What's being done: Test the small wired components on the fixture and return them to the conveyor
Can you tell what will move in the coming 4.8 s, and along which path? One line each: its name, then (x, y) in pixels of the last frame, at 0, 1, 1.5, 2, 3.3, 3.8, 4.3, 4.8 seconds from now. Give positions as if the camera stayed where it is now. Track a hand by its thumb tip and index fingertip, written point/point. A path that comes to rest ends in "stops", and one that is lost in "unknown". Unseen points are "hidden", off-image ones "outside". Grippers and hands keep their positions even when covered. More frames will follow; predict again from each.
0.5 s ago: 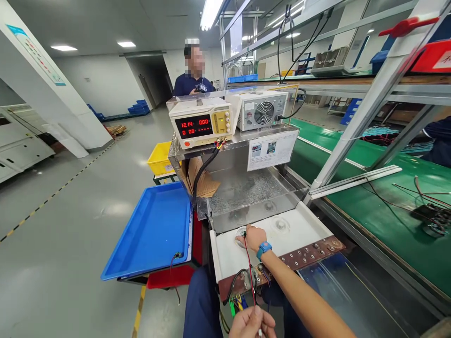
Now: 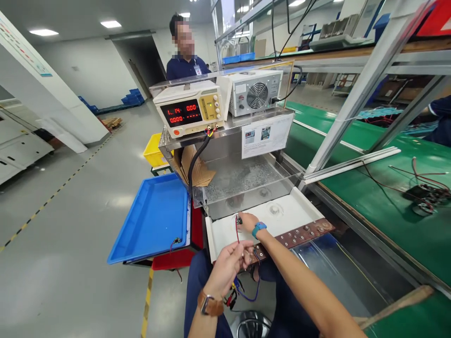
small round component with red and black wires: (239, 221) (240, 220) (240, 221) (238, 222) outside outside outside hidden
small round component with red and black wires: hidden hidden hidden hidden hidden hidden outside (262, 211)
left hand: (245, 243)/(253, 245) (253, 237)/(252, 242) (252, 238)/(252, 243) (250, 240)/(251, 245) unknown
right hand: (238, 227)/(239, 220) (238, 227)/(239, 219) (238, 227)/(239, 219) (238, 227)/(238, 220) outside outside outside (253, 218)/(254, 212)

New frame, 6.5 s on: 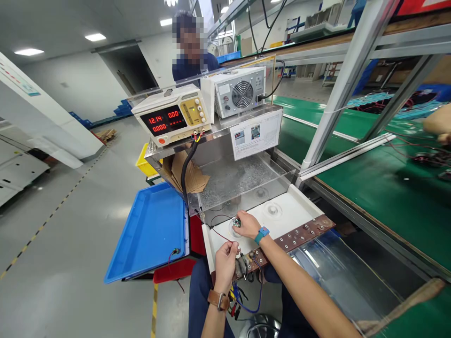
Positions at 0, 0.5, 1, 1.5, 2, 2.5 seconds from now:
left hand: (238, 239)/(239, 248) (241, 239)/(241, 248) (245, 238)/(244, 247) (250, 241)/(249, 249) stops

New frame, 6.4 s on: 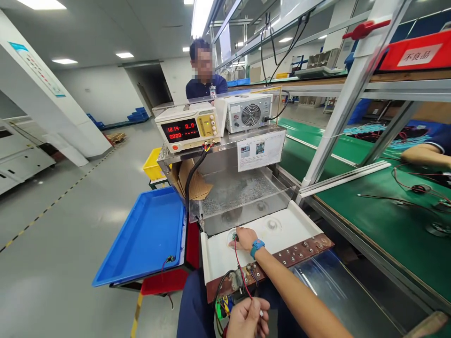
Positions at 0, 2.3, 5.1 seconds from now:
left hand: (255, 297)/(265, 305) (252, 254)/(245, 262) (290, 257)/(282, 244)
right hand: (230, 243)/(237, 235) (234, 242)/(236, 234) outside

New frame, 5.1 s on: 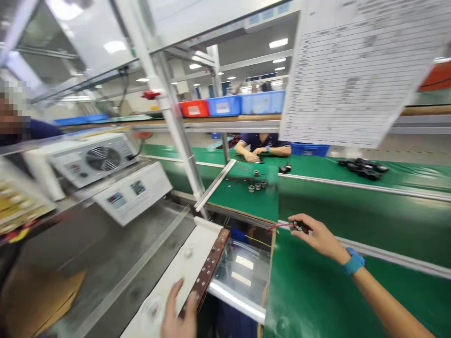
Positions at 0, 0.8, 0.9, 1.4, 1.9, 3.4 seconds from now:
small round component with red and black wires: (299, 226) (135, 328) (135, 326) (135, 327) (144, 318) (146, 320)
left hand: (190, 289)/(183, 280) outside outside outside (152, 334)/outside (163, 331)/outside
right hand: (293, 231)/(288, 220) (142, 330)/(146, 316) (142, 334)/(148, 316) (142, 336)/(149, 311) (148, 326)/(149, 310) (147, 330)/(147, 314)

